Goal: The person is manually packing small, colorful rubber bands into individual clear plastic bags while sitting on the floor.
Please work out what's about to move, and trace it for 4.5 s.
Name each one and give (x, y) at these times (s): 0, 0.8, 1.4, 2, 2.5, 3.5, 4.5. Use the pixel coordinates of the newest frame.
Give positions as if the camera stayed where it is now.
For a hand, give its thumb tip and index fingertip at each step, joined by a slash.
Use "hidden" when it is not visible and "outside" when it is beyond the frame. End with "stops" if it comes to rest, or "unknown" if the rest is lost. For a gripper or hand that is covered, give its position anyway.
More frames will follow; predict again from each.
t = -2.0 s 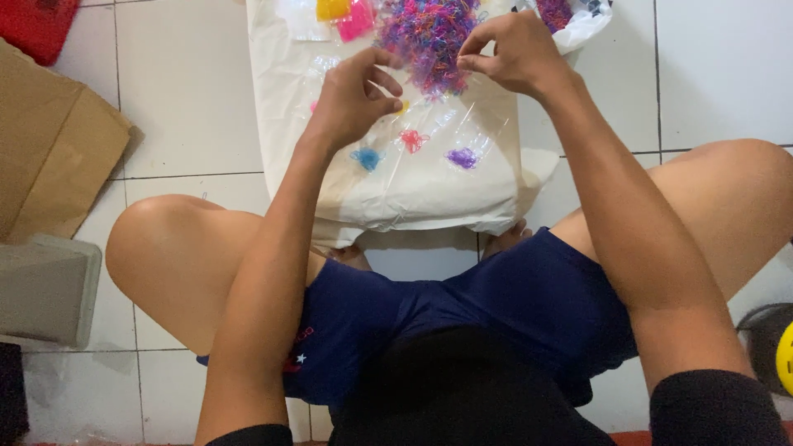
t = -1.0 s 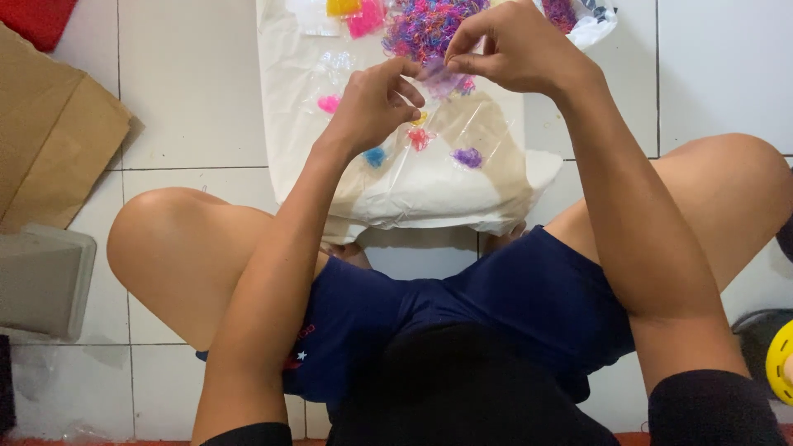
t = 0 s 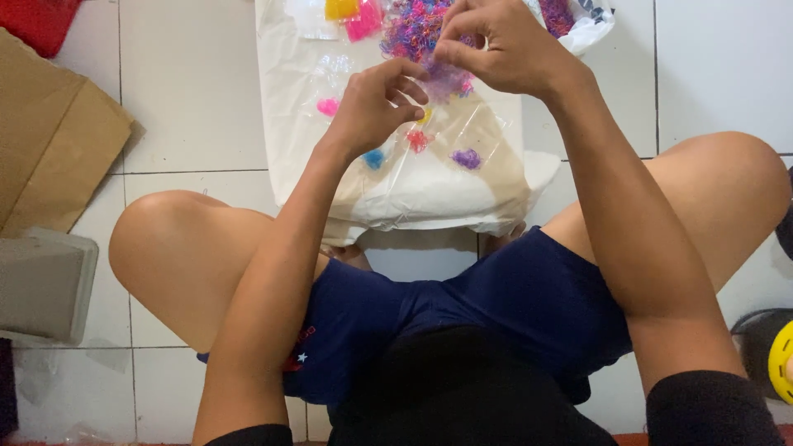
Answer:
clear bag of yellow rubber bands: (432, 97) (426, 101) (415, 92) (388, 63) (387, 63) (389, 68) (391, 73)
left hand: (417, 118)/(423, 79) (424, 123)/(435, 80) (425, 113)/(427, 82) (404, 78)/(400, 46) (404, 80)/(399, 48) (405, 84)/(403, 56) (403, 93)/(402, 57)
right hand: (438, 52)/(447, 55) (431, 63)/(435, 79) (433, 41)/(422, 74) (470, 102)/(447, 103) (459, 95)/(460, 88) (460, 77)/(464, 73) (464, 61)/(453, 51)

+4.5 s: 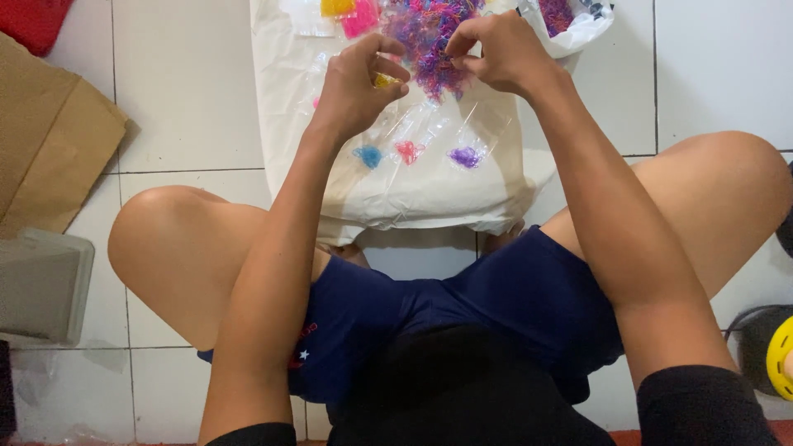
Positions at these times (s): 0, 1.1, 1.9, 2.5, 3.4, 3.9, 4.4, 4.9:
clear bag of yellow rubber bands: (389, 72) (407, 89) (422, 93) (346, 87) (347, 102) (348, 110) (357, 66) (370, 70)
left hand: (402, 93)/(400, 57) (407, 114)/(416, 73) (423, 118)/(428, 72) (339, 106)/(345, 81) (343, 123)/(334, 84) (331, 83)/(342, 77) (341, 50)/(346, 40) (354, 58)/(360, 47)
right hand: (462, 60)/(451, 50) (433, 55)/(438, 43) (432, 60)/(435, 52) (453, 93)/(451, 87) (455, 88)/(451, 81) (452, 84)/(442, 84) (444, 80)/(444, 83) (454, 81)/(449, 78)

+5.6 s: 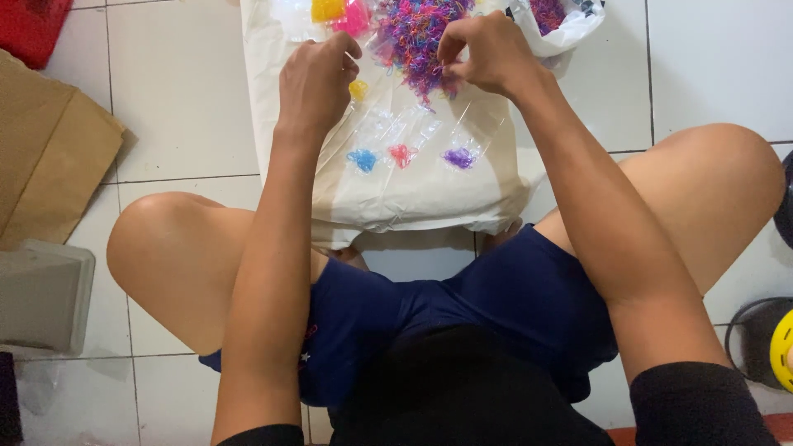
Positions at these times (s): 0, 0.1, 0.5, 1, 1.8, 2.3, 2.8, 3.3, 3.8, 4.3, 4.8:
clear bag of yellow rubber bands: (361, 78) (361, 78) (361, 80) (377, 81) (335, 76) stops
clear bag of blue rubber bands: (365, 151) (365, 151) (365, 151) (365, 151) (368, 154) (373, 155) (361, 128) (381, 93) (397, 100) (403, 84) (414, 98)
clear bag of red rubber bands: (401, 146) (401, 146) (401, 146) (401, 146) (404, 144) (418, 171) (414, 166) stops
left hand: (348, 67)/(353, 57) (348, 67)/(353, 57) (350, 67)/(354, 58) (369, 77)/(374, 61) (365, 136)/(358, 126) (373, 137)/(356, 120) (365, 112)/(362, 107) (378, 78)/(375, 75) (399, 90)/(395, 83) (403, 109)/(397, 79) (418, 128)/(417, 90)
right hand: (449, 66)/(445, 58) (451, 63)/(446, 54) (455, 56)/(450, 47) (427, 45)/(422, 37) (428, 140)/(418, 137) (423, 163)/(416, 165) (420, 153)/(410, 157) (438, 49)/(434, 43) (424, 66)/(419, 59) (421, 51)/(425, 48) (413, 66)/(405, 51)

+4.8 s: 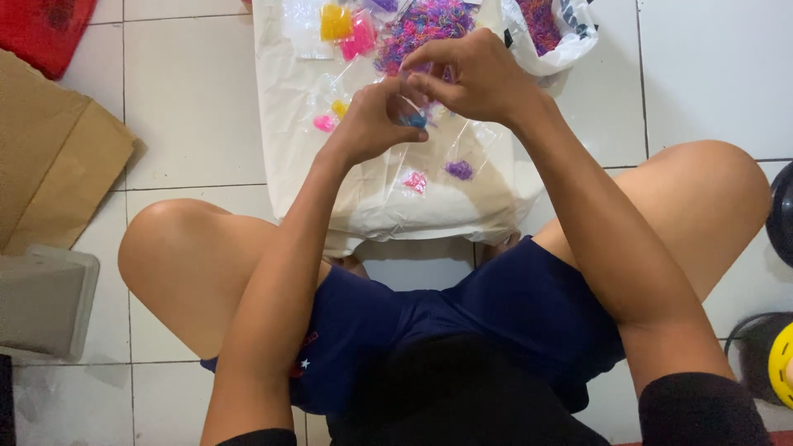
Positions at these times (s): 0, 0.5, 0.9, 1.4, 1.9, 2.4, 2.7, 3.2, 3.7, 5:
clear bag of blue rubber bands: (415, 113) (415, 120) (403, 116) (383, 94) (390, 99) (375, 94) (376, 96) (374, 103) (374, 113) hidden
left hand: (419, 141)/(418, 106) (420, 143)/(417, 111) (420, 139)/(418, 108) (398, 121)/(394, 91) (406, 134)/(400, 95) (393, 109)/(386, 85) (393, 116)/(388, 91) (390, 122)/(383, 97) (376, 137)/(374, 115) (372, 167)/(373, 147)
right hand: (414, 83)/(408, 69) (411, 98)/(439, 115) (406, 105)/(411, 104) (449, 74)/(451, 76) (424, 73)/(428, 72) (455, 111)/(467, 99) (463, 107)/(461, 103) (444, 74)/(446, 69) (465, 105)/(458, 103) (457, 108)/(446, 95)

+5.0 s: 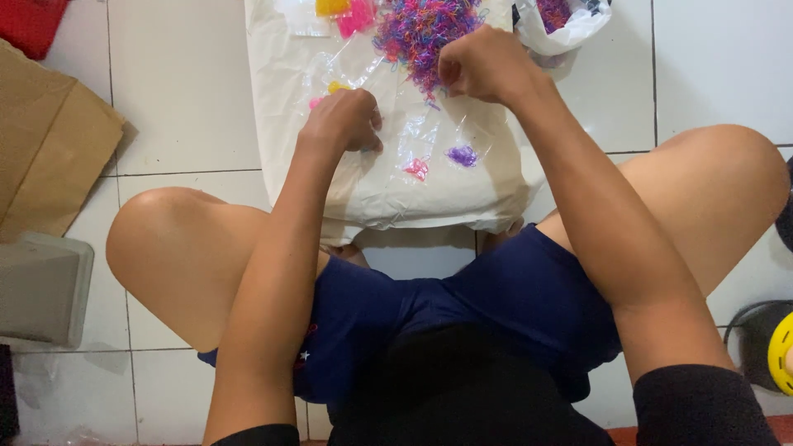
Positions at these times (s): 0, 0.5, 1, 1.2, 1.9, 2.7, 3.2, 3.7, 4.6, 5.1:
clear bag of blue rubber bands: hidden hidden hidden (369, 110) (400, 76) (419, 93) (420, 96) (419, 97) (415, 104) (375, 110)
left hand: (370, 153)/(371, 132) (369, 150)/(373, 130) (373, 142)/(370, 121) (363, 129)/(362, 114) (396, 78)/(392, 62) (424, 121)/(418, 95) (419, 136)/(426, 86) (421, 133)/(425, 84) (427, 135)/(431, 90) (379, 109)/(376, 105)
right hand: (459, 91)/(447, 77) (454, 99)/(450, 90) (446, 88)/(450, 87) (465, 71)/(469, 68) (470, 58)/(469, 55) (453, 71)/(456, 68) (431, 59)/(436, 52) (430, 91)/(439, 73) (429, 91)/(426, 89) (467, 93)/(456, 88)

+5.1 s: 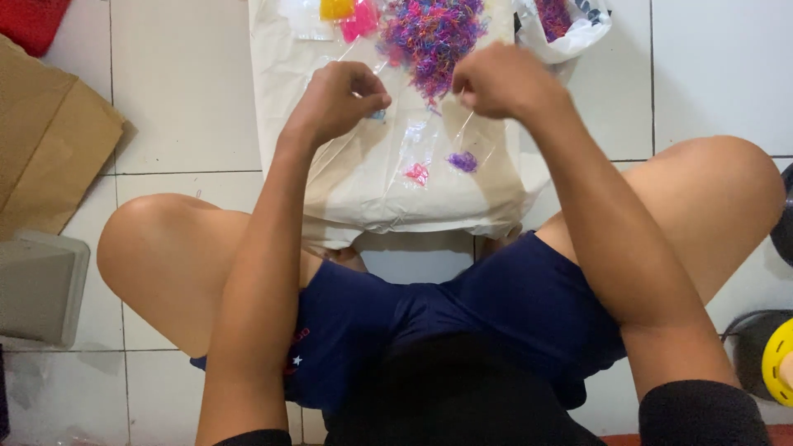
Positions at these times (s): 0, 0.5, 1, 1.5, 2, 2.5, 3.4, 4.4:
clear bag of blue rubber bands: (378, 108) (363, 152) (354, 145) (354, 145) (354, 145) (354, 145) (354, 145) hidden
clear bag of purple rubber bands: (467, 154) (467, 154) (469, 147) (468, 148) (467, 146) (455, 124) (448, 138) (443, 153)
left hand: (382, 107)/(378, 103) (359, 148)/(358, 121) (459, 155)/(436, 117) (451, 158)/(448, 138) (449, 154)/(447, 134) (469, 149)/(474, 106) (450, 150)/(442, 95) (401, 113)/(406, 86)
right hand: (470, 92)/(460, 87) (444, 104)/(452, 99) (502, 103)/(500, 98) (500, 103)/(496, 110) (487, 111)/(492, 124) (469, 78)/(483, 77) (472, 80)/(464, 78) (466, 61)/(468, 59)

